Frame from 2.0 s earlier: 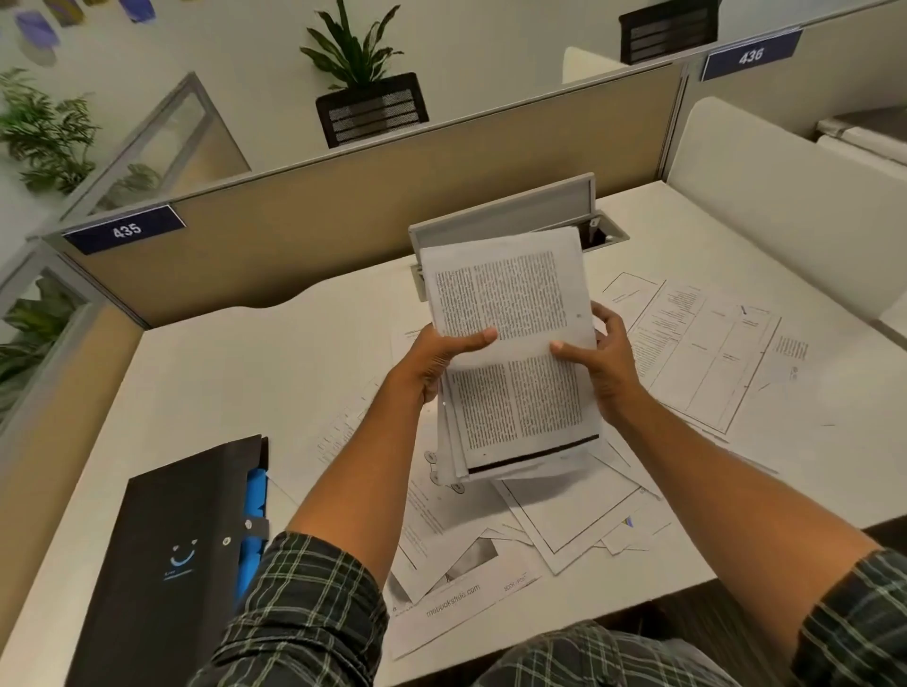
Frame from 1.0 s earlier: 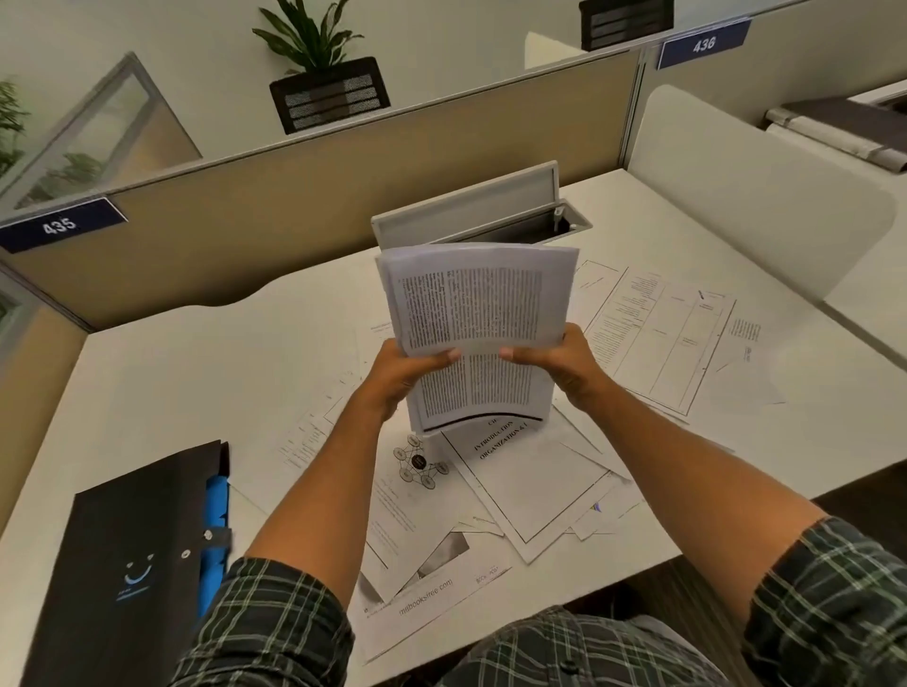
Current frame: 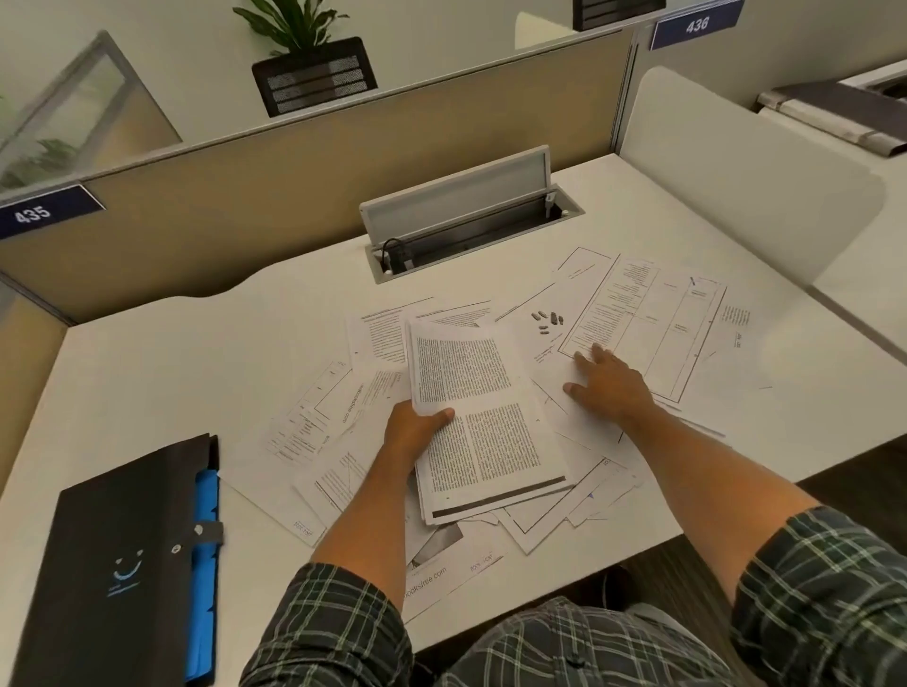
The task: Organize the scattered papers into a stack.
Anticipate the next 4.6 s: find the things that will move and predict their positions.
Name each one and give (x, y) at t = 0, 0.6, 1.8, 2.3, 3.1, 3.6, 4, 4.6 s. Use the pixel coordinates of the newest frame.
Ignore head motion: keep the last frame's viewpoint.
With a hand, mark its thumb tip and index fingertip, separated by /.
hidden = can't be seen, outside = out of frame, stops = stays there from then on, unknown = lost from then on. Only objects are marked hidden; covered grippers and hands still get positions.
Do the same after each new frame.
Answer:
stack of printed papers: (482, 414) (478, 421) (477, 423) (473, 418) (418, 309) (410, 333) (407, 335) (417, 358)
sheet with printed table: (645, 326) (645, 326) (534, 320) (471, 410) (405, 308) (394, 330) (395, 334) (407, 354)
sheet with bacteria drawings: (556, 344) (556, 344) (556, 344) (556, 344) (556, 344) (556, 344) (554, 343) (443, 280)
left hand: (453, 413)/(437, 399) (453, 417)/(437, 401) (445, 411)/(436, 400) (434, 385)/(433, 388) (396, 339)/(383, 310) (386, 347)/(384, 345) (379, 345)/(372, 345) (389, 358)/(382, 354)
right hand: (568, 383)/(580, 351) (569, 390)/(563, 360) (531, 386)/(509, 371) (472, 459)/(447, 409) (449, 322)/(451, 286) (514, 356)/(539, 331) (533, 369)/(554, 350) (488, 320)/(497, 326)

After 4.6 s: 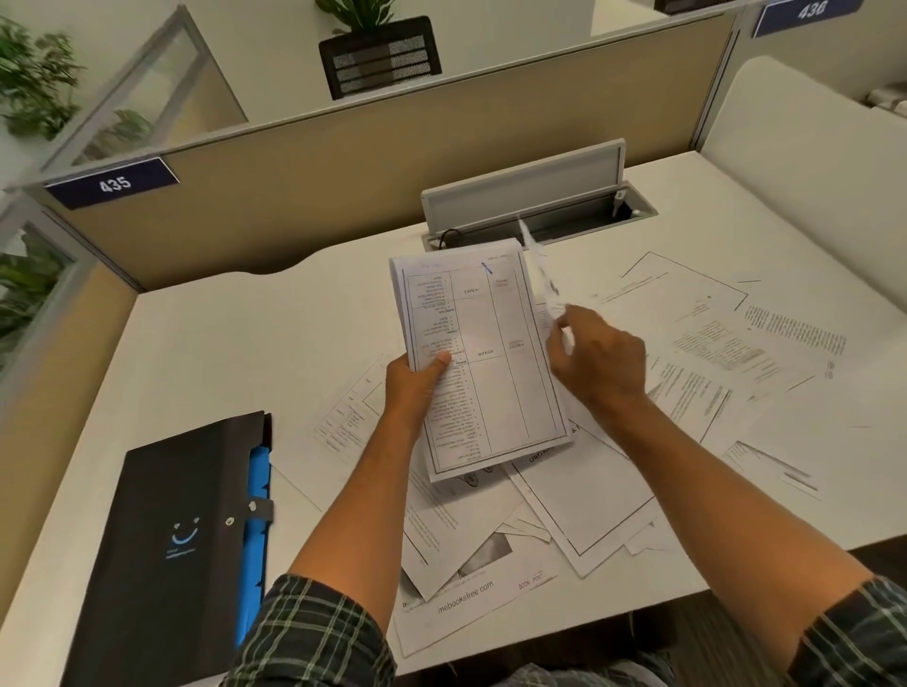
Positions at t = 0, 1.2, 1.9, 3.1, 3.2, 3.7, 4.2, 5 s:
stack of printed papers: (478, 357) (513, 344) (517, 352) (468, 363) (474, 352) (520, 350) (525, 335) (538, 320)
sheet with bacteria drawings: (543, 288) (521, 354) (534, 357) (478, 369) (484, 358) (535, 354) (543, 339) (558, 326)
sheet with printed text: (677, 394) (677, 394) (677, 394) (626, 371) (628, 356) (620, 288) hidden hidden
left hand: (449, 355)/(442, 350) (461, 331)/(468, 330) (490, 353)/(477, 341) (443, 360)/(429, 353) (448, 350)/(434, 341) (489, 351)/(477, 341) (492, 348)/(481, 332) (501, 321)/(471, 302)
right hand: (561, 325)/(569, 332) (554, 346)/(555, 329) (548, 366)/(549, 342) (622, 418)/(596, 409) (630, 404)/(603, 398) (613, 361)/(593, 346) (585, 341)/(602, 302) (577, 332)/(580, 310)

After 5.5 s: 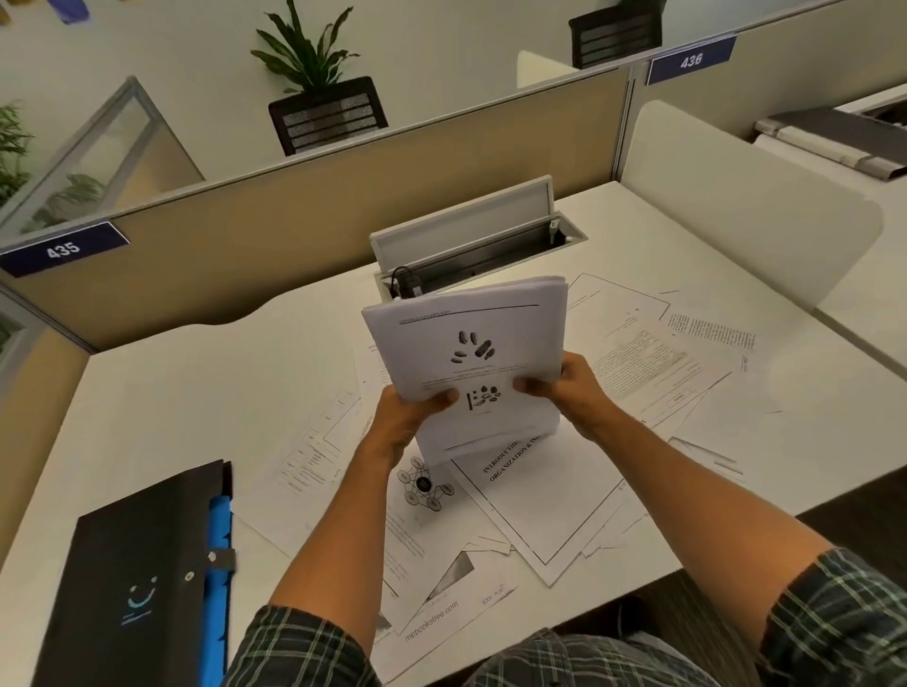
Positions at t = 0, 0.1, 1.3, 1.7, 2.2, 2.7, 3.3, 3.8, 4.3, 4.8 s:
stack of printed papers: (475, 368) (480, 363) (471, 408) (468, 406) (471, 408) (470, 403) (473, 408) (479, 375) (470, 372) (446, 382)
sheet with bacteria drawings: (475, 371) (480, 364) (471, 408) (468, 406) (471, 408) (467, 401) hidden hidden hidden hidden
letterhead sheet with logo: (632, 357) (632, 357) (627, 355) (625, 355) (618, 356) (561, 347) (481, 404) (478, 374) (469, 374) (446, 384)
left hand: (459, 394)/(442, 369) (461, 384)/(450, 359) (444, 422)/(431, 400) (441, 417)/(411, 388) (446, 415)/(418, 388) (445, 410)/(411, 376) (429, 397)/(431, 387) (427, 355)/(447, 361) (451, 396)/(439, 381) (416, 378)/(406, 378)
right hand: (515, 384)/(516, 363) (516, 372)/(519, 352) (618, 407)/(618, 399) (622, 417)/(584, 378) (594, 405)/(604, 410) (576, 378)/(550, 348) (493, 353)/(524, 305) (508, 377)/(512, 351) (512, 389)/(509, 365) (586, 414)/(603, 386)

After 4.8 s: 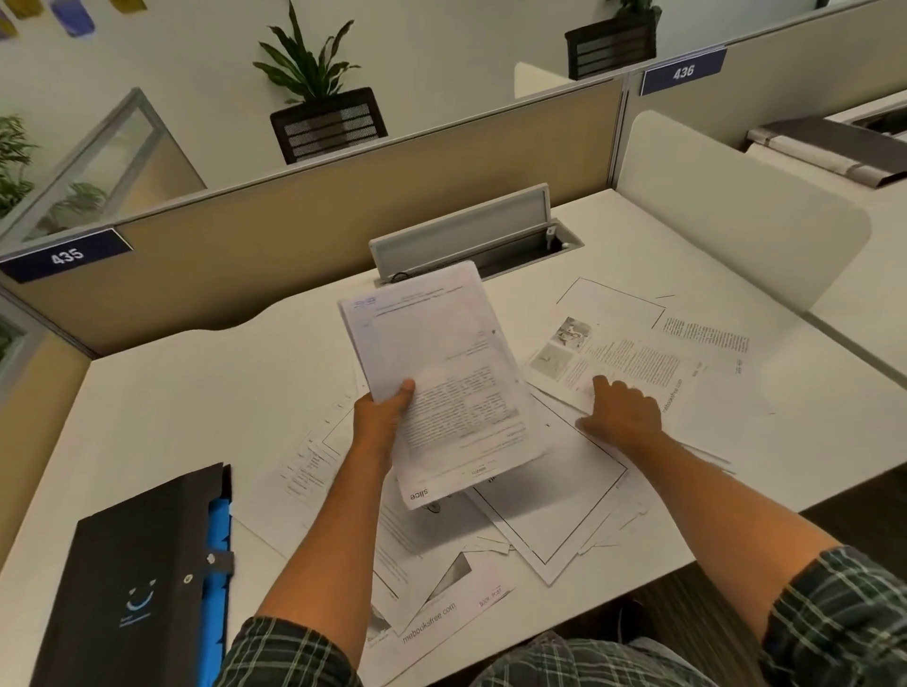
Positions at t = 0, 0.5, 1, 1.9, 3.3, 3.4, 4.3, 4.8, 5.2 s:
stack of printed papers: (444, 385) (457, 404) (405, 382) (430, 417) (465, 399) (456, 380) (490, 355) (486, 368) (489, 360)
letterhead sheet with logo: (444, 385) (457, 404) (405, 382) (430, 417) (465, 399) (456, 380) (490, 358) (486, 370) (489, 363)
sheet with photos and text: (616, 367) (598, 350) (529, 324) (511, 453) (508, 505) (499, 495) hidden hidden hidden
left hand: (414, 381)/(404, 381) (420, 390)/(403, 396) (374, 383)/(371, 398) (400, 416)/(403, 426) (428, 408)/(429, 407) (428, 393)/(425, 386) (463, 377)/(448, 339) (459, 386)/(444, 360) (467, 385)/(451, 376)
right hand: (583, 417)/(599, 389) (602, 376)/(596, 371) (582, 330)/(583, 323) (513, 406)/(504, 399) (500, 397)/(496, 373) (502, 387)/(498, 361) (521, 367)/(522, 328) (516, 371)/(516, 333) (517, 383)/(522, 363)

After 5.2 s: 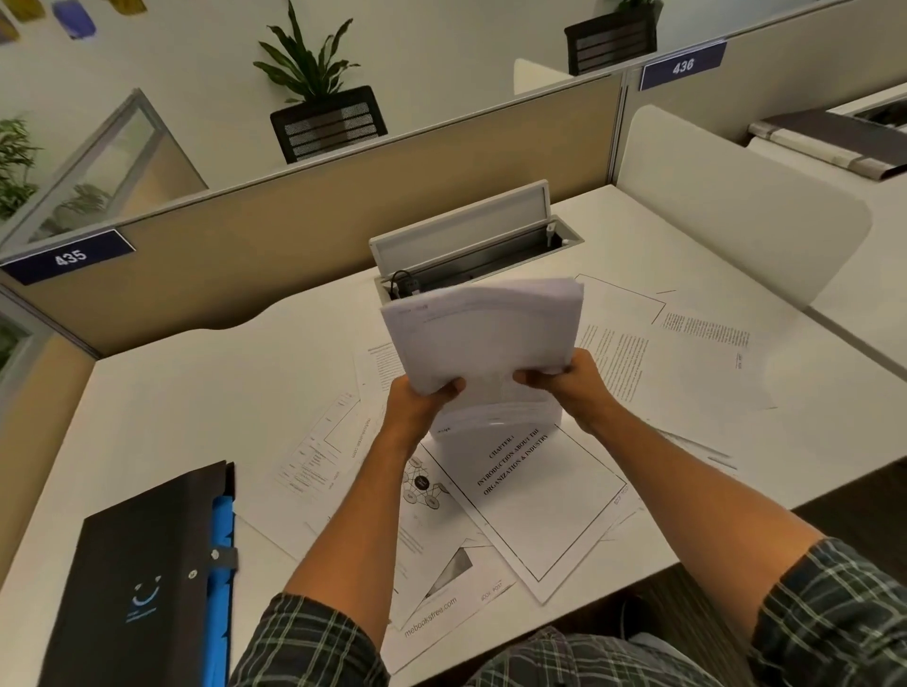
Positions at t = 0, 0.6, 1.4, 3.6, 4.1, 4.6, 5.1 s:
stack of printed papers: (488, 357) (467, 373) (431, 444) (463, 416) (459, 401) (452, 399) (440, 391)
letterhead sheet with logo: (488, 360) (467, 373) (431, 444) (468, 493) (467, 494) (468, 487) (464, 478)
chapter title sheet: (527, 489) (527, 489) (528, 486) (451, 366) (450, 360) (452, 359) (435, 348)
left hand: (467, 382)/(451, 373) (439, 376)/(437, 365) (403, 439)/(386, 438) (411, 394)/(419, 398) (414, 396)/(419, 387) (407, 387)/(410, 382) (391, 380)/(396, 376)
right hand: (516, 379)/(521, 359) (502, 377)/(504, 351) (524, 452)/(559, 409) (528, 318)/(526, 313) (509, 319)/(499, 328) (489, 380)/(490, 344) (489, 338)/(497, 327)

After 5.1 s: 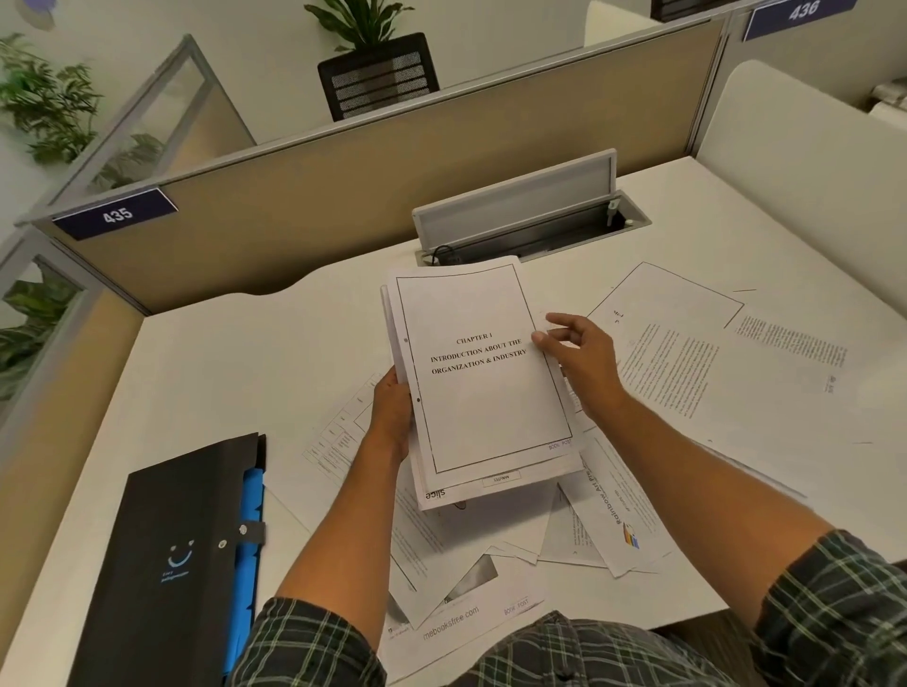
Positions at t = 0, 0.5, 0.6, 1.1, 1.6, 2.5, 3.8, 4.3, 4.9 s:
stack of printed papers: (478, 385) (468, 392) (466, 394) (476, 397) (467, 413) (448, 411) (462, 407) (487, 411) (493, 411)
letterhead sheet with logo: (496, 482) (457, 483) (448, 490) hidden hidden hidden hidden hidden hidden
chapter title sheet: (482, 368) (491, 356) (498, 358) (486, 387) (467, 404) (449, 399) (423, 486) (454, 300) (468, 303)
hole-punched sheet with paragraphs: (548, 386) (548, 386) (548, 386) (548, 386) (548, 386) (550, 368) (481, 414) (497, 476) (509, 466)
left hand: (426, 370)/(432, 366) (420, 378)/(420, 366) (418, 378)/(419, 368) (428, 397)/(433, 381) (431, 413)/(422, 402) (412, 404)/(390, 399) (429, 412)/(433, 402) (444, 399)/(448, 406) (447, 390)/(454, 402)
right hand: (537, 334)/(547, 322) (554, 335)/(558, 336) (555, 332)/(556, 333) (527, 349)/(544, 337) (492, 366)/(504, 347) (603, 372)/(603, 380) (545, 394)/(552, 372) (522, 384)/(523, 377) (550, 366)/(563, 370)

